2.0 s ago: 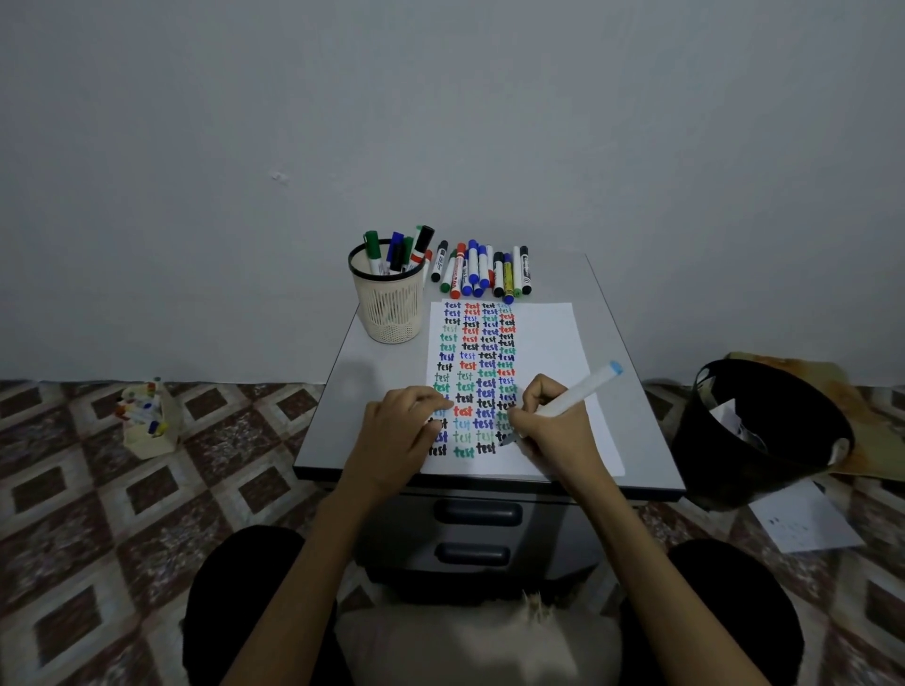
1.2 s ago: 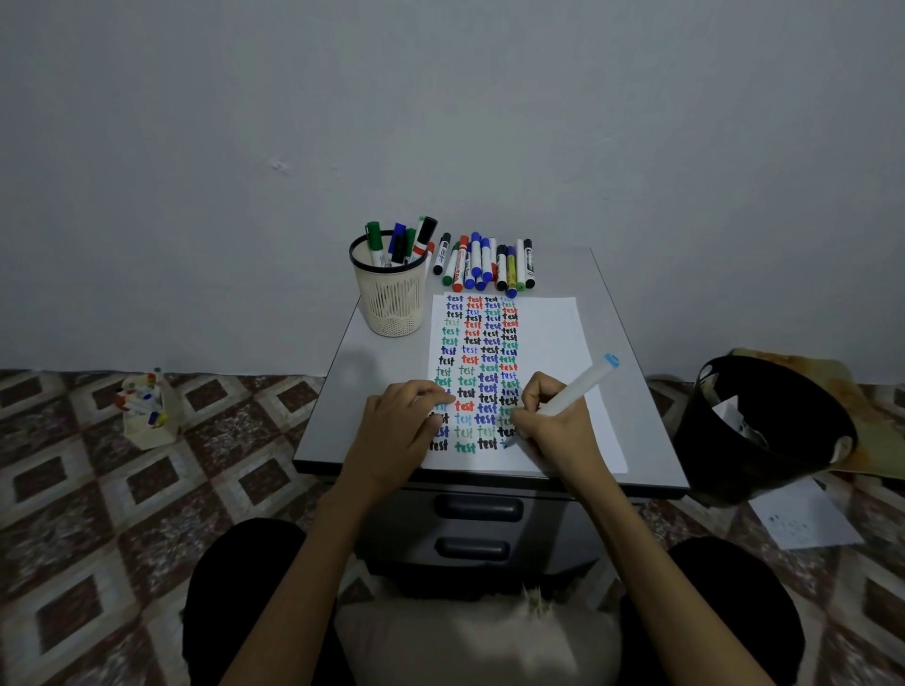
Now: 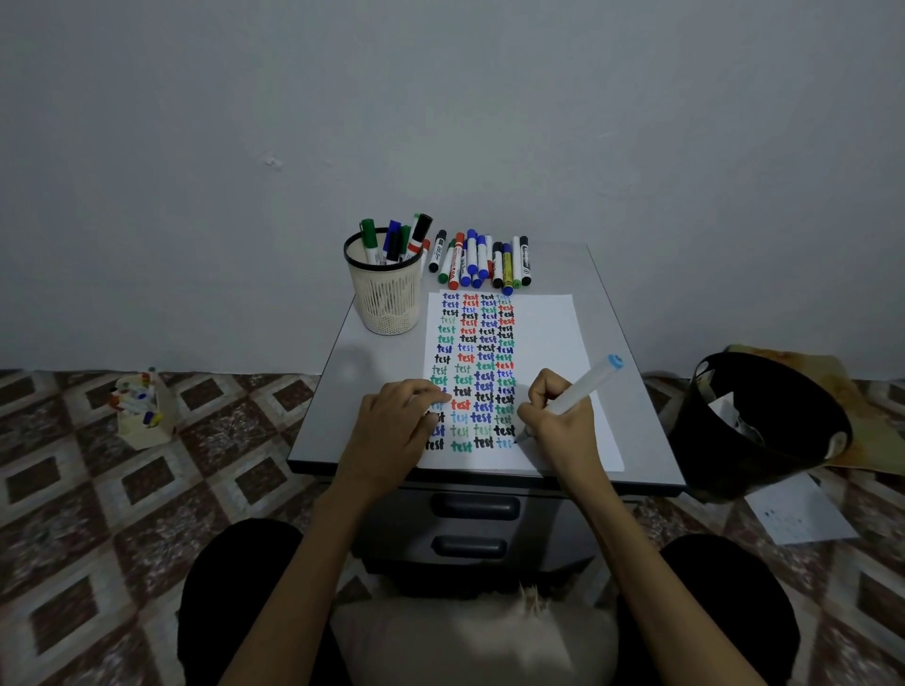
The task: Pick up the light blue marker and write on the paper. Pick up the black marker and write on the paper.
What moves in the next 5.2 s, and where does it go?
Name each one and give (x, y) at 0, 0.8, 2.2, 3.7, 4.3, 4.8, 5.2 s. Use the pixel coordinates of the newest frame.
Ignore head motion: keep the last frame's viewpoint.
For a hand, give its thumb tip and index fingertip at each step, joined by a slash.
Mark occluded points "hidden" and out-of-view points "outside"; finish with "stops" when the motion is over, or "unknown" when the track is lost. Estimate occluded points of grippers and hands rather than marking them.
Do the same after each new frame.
light blue marker: (573, 395) (596, 405) (531, 392) (403, 234) (399, 242) stops
light blue marker cap: hidden (407, 414) (452, 393) (403, 219) stops
black marker: (525, 260) (525, 260) (525, 260) (525, 260) (525, 260) (533, 265) (553, 251)
left hand: (434, 408)/(445, 395) (413, 425)/(415, 386) (450, 391)/(455, 378) (412, 379)/(404, 350) stops
right hand: (518, 408)/(537, 413) (533, 377)/(551, 386) (507, 389)/(522, 389) (386, 254)/(410, 262) (516, 288)/(527, 267) (535, 284)/(544, 292) (589, 237)/(593, 240)

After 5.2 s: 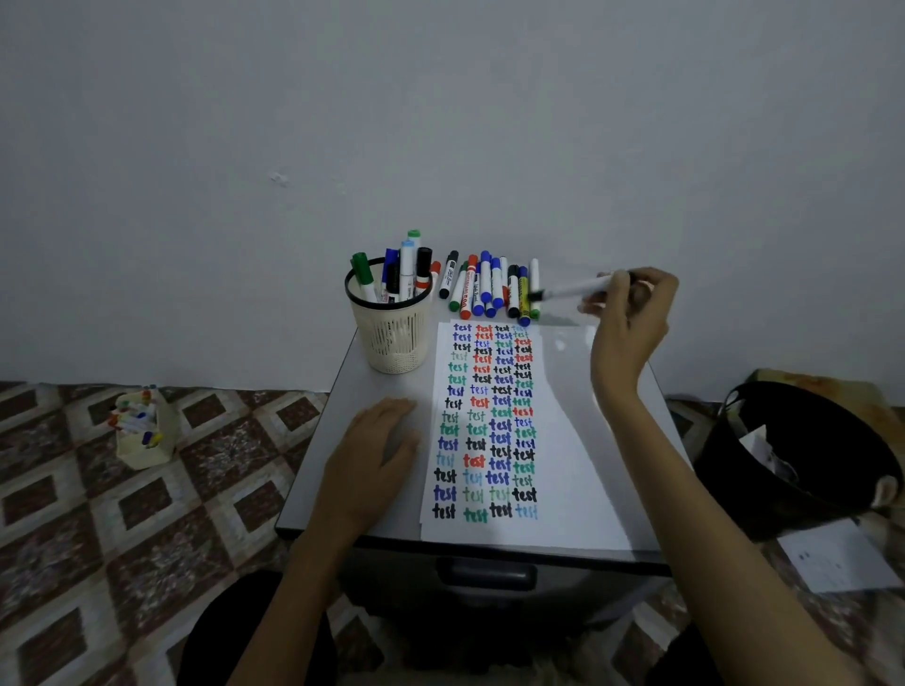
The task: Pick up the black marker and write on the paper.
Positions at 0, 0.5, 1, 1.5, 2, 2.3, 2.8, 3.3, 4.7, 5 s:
black marker: (580, 289) (558, 407) (601, 372) (615, 319) (577, 296) (575, 298) (574, 298) (575, 291) (603, 296) (601, 302)
black marker cap: hidden hidden (481, 428) (449, 422) (451, 424) (458, 429) (471, 438) (472, 439) (472, 437) (463, 426)
left hand: (419, 431)/(411, 398) (525, 434)/(527, 445) (520, 413)/(520, 413) (498, 458)/(489, 413) (494, 450)/(490, 412) (465, 452)/(492, 409) (468, 435)/(482, 410) (466, 438)/(485, 408) (465, 437)/(485, 408) (463, 428)/(482, 395)
right hand: (622, 274)/(625, 277) (525, 405)/(520, 415) (568, 355)/(574, 372) (565, 312)/(577, 308) (534, 318)/(549, 311) (525, 322)/(544, 315) (528, 319)/(543, 315) (533, 322)/(548, 314) (550, 297)/(570, 301) (584, 292)/(572, 287)

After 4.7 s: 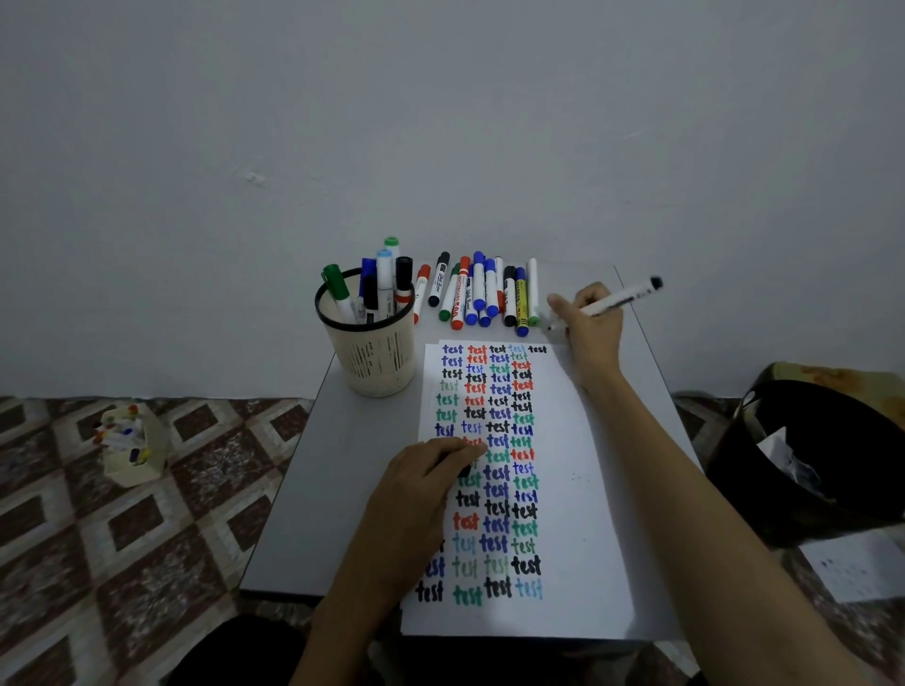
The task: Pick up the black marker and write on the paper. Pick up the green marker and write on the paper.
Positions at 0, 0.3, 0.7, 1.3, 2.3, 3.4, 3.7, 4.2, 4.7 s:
black marker: (608, 303) (606, 313) (563, 454) (522, 479) (467, 231) (389, 290) stops
black marker cap: (464, 470) (452, 460) (441, 454) (446, 474) (495, 182) (385, 271) stops
white and green marker: (533, 291) (533, 291) (533, 291) (533, 291) hidden (535, 291) (572, 294) (507, 429) (512, 430)
left hand: (455, 475)/(478, 438) (451, 466)/(472, 426) (439, 470)/(448, 443) (434, 480)/(444, 465) (442, 453)/(434, 415) (439, 455)/(435, 415) (440, 455)/(435, 419) (463, 466)/(469, 454) (462, 485)/(471, 466)
right hand: (549, 304)/(572, 309) (587, 302)/(573, 296) (558, 455)/(573, 451) (515, 497)/(513, 473) (454, 254)/(465, 245) (538, 317)/(538, 310) (591, 288)/(598, 276) (546, 398)/(529, 402) (474, 445)/(471, 446)

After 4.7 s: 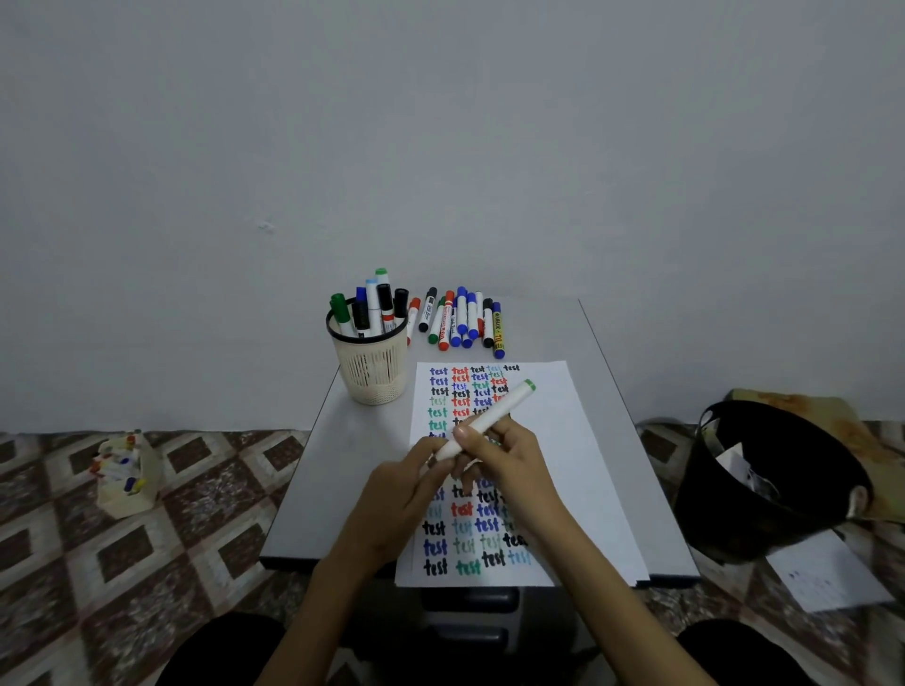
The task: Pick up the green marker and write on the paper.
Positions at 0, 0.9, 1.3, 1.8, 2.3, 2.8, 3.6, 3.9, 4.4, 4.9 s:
white and green marker: (488, 419) (563, 327) (558, 331) (558, 333) (557, 330) (560, 330) (560, 329) (583, 330) (570, 365) (527, 451)
white and green marker cap: (443, 454) (429, 480) (428, 484) (428, 483) (428, 482) (428, 482) (428, 481) (429, 483) (422, 463) (425, 449)
left hand: (447, 459)/(455, 449) (454, 464)/(457, 441) (455, 463)/(458, 441) (456, 463)/(458, 441) (455, 462)/(458, 443) (453, 463)/(456, 442) (454, 463)/(457, 441) (455, 466)/(458, 439) (432, 461)/(442, 445) (424, 456)/(422, 433)
right hand: (457, 428)/(454, 432) (515, 347)/(529, 344) (512, 356)/(523, 350) (515, 353)/(524, 350) (516, 353)/(526, 349) (519, 353)/(529, 349) (521, 351)/(531, 348) (528, 336)/(542, 338) (541, 359)/(539, 352) (512, 454)/(519, 447)

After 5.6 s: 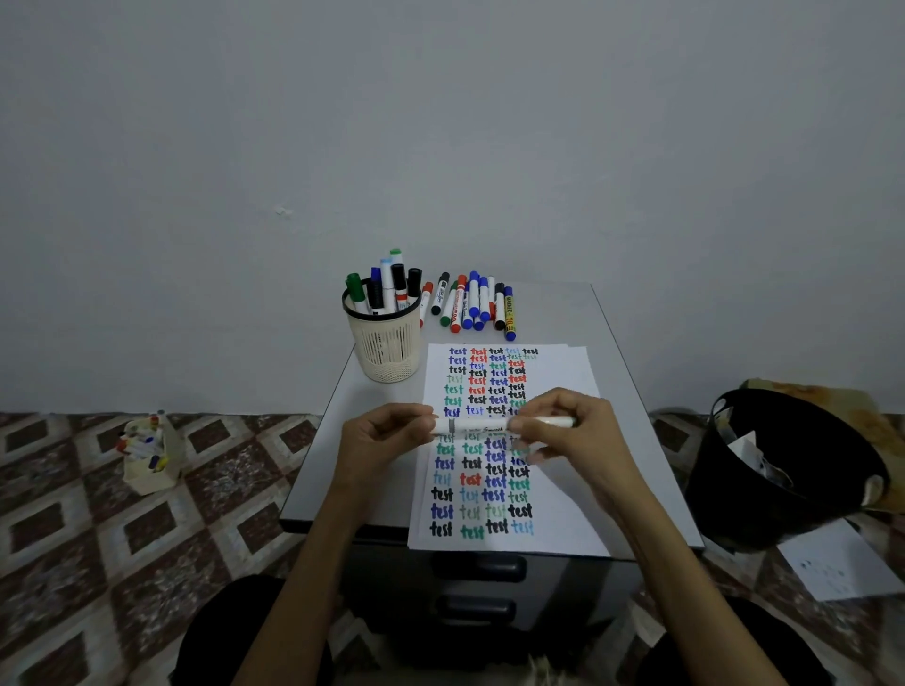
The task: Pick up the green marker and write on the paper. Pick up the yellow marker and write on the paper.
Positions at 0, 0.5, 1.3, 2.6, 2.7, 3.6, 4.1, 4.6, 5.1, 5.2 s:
white and green marker: (503, 424) (466, 444) (422, 219) (388, 295) stops
white and green marker cap: (438, 426) (433, 436) (437, 168) (387, 291) stops
yellow marker with blue ends: (509, 313) (509, 313) (509, 313) (538, 306) (553, 311) (476, 400) (476, 392) (622, 372) (590, 346) (587, 338)
blue marker cap: (511, 335) (511, 335) hidden (565, 309) (592, 301) (491, 383) (417, 443) (411, 431) stops
left hand: (428, 425)/(431, 414) (425, 428)/(425, 421) (444, 424)/(442, 399) (444, 428)/(442, 399) (444, 429)/(444, 400) (446, 431)/(456, 426) (445, 429)/(452, 409) (439, 432)/(435, 407) stops
right hand: (515, 423)/(519, 417) (468, 447)/(463, 444) (412, 229)/(424, 223) (554, 303)/(555, 299) (585, 292)/(581, 298) (447, 406)/(451, 412) (449, 397)/(452, 403) (600, 348)/(617, 363) (563, 332)/(560, 331) (548, 326)/(552, 324)

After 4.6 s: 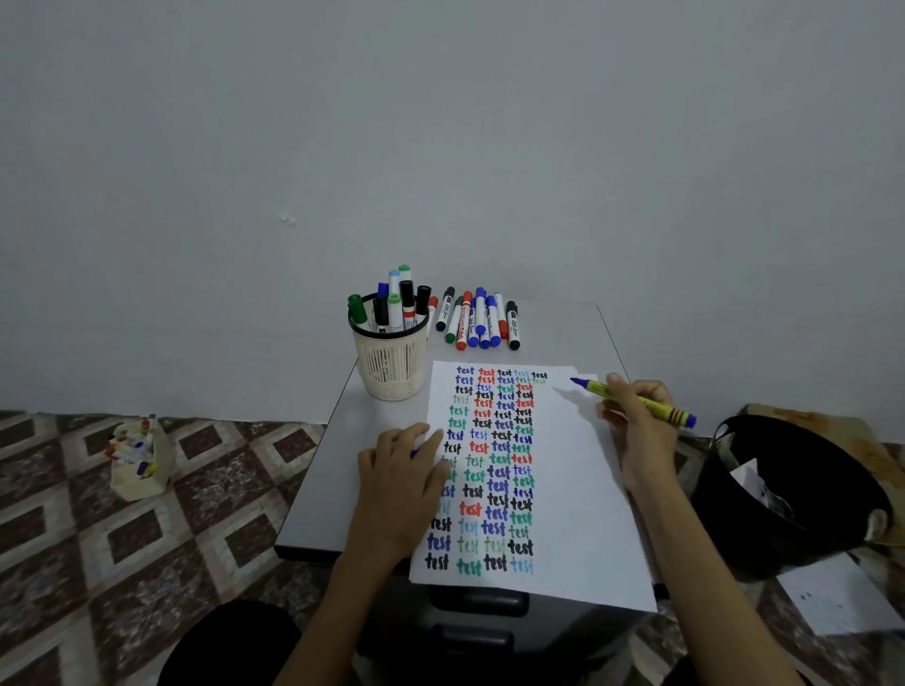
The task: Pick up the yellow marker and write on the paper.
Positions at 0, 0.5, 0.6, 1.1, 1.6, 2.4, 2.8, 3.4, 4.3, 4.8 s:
yellow marker with blue ends: (633, 402) (600, 373) (597, 364) (561, 340) (559, 342) (559, 339) (566, 339) (562, 339) (585, 343) (524, 418)
blue marker cap: (414, 454) (413, 453) (413, 453) hidden hidden hidden hidden hidden (414, 460) (429, 440)
left hand: (444, 457)/(439, 429) (445, 459)/(441, 433) (446, 460)/(442, 428) (447, 458)/(442, 429) (447, 458)/(441, 430) (448, 458)/(441, 429) (446, 458)/(441, 430) (447, 457)/(442, 429) (417, 473)/(422, 449) (424, 451)/(432, 430)
right hand: (610, 376)/(628, 392) (572, 356)/(569, 356) (558, 350)/(561, 347) (520, 362)/(537, 357) (521, 367)/(533, 360) (525, 365)/(534, 360) (530, 364)/(538, 359) (532, 362)/(541, 357) (544, 329)/(550, 328) (510, 420)/(523, 414)

